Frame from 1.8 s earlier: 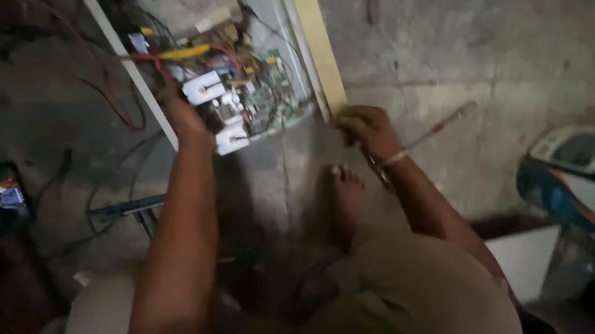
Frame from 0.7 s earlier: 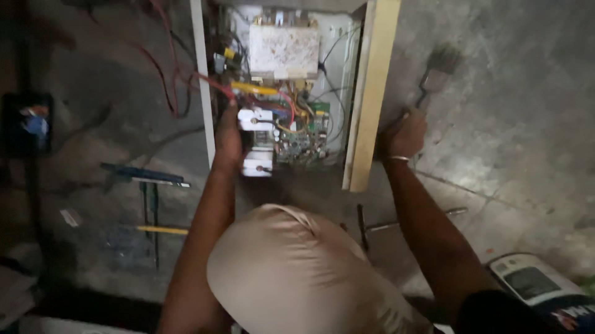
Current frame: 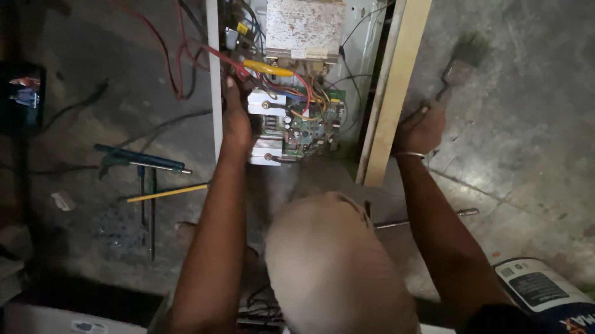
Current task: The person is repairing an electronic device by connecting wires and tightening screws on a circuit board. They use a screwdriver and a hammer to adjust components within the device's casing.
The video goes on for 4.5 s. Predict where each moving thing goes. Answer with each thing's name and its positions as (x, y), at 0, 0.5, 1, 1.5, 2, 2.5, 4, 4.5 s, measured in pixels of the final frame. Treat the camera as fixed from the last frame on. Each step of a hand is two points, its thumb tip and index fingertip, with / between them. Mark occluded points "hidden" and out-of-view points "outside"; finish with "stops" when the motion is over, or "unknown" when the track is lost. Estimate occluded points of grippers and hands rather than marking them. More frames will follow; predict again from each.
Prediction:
left hand: (228, 81)/(252, 74) (240, 109)/(248, 105) (256, 120)/(248, 106) (251, 120)/(246, 116) (258, 125)/(246, 116) (253, 120)/(245, 114) (191, 157)/(202, 141) (207, 156)/(201, 140)

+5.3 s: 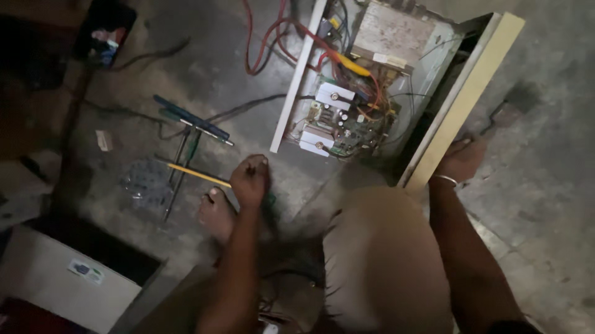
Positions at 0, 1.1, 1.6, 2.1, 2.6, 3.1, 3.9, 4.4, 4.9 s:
yellow screwdriver with green handle: (209, 178) (207, 182) (163, 172) (179, 185) (193, 190) stops
black power cable: (249, 104) (249, 104) (249, 104) (249, 104) (249, 104) (249, 104) (249, 104) (249, 104) (237, 118)
left hand: (262, 164)/(263, 163) (228, 183)/(219, 180) (175, 175)/(156, 170) (196, 187)/(186, 186) (221, 155)/(231, 164) (321, 124)/(316, 98) (310, 124)/(306, 118) (233, 122)/(232, 106) (218, 139)/(220, 136)
right hand: (465, 137)/(469, 136) (465, 131)/(467, 132) (466, 131)/(469, 130) (466, 133)/(470, 130) (467, 136)/(467, 138) (471, 137)/(474, 134) (471, 136)/(475, 132) (473, 141)/(475, 138) (445, 168)/(447, 170)

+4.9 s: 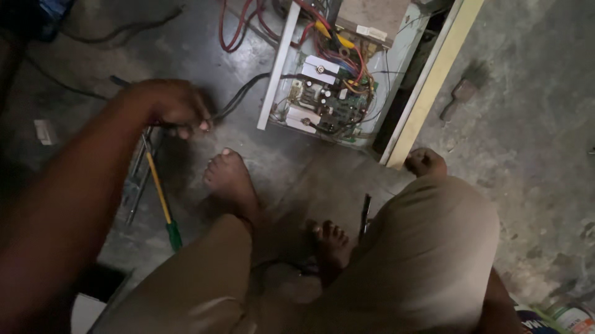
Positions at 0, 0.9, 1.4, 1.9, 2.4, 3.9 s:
black power cable: (232, 102) (257, 91) (253, 84) (258, 83) (256, 85) (239, 88)
left hand: (205, 125)/(204, 123) (250, 92)/(256, 89) (246, 84)/(255, 82) (246, 81)/(250, 80) (250, 94)/(257, 85) (256, 84)/(255, 94)
right hand: (409, 157)/(411, 158) (307, 125)/(303, 117) (282, 102)/(291, 103) (288, 106)/(293, 102) (291, 105)/(289, 95) (282, 95)/(283, 88)

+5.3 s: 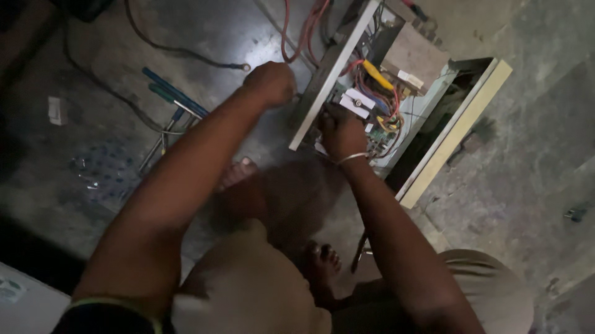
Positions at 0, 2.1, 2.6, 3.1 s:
black power cable: (296, 96) (583, 238) stops
right hand: (325, 116)/(324, 108) (377, 63)/(380, 32) outside outside/(591, 56)

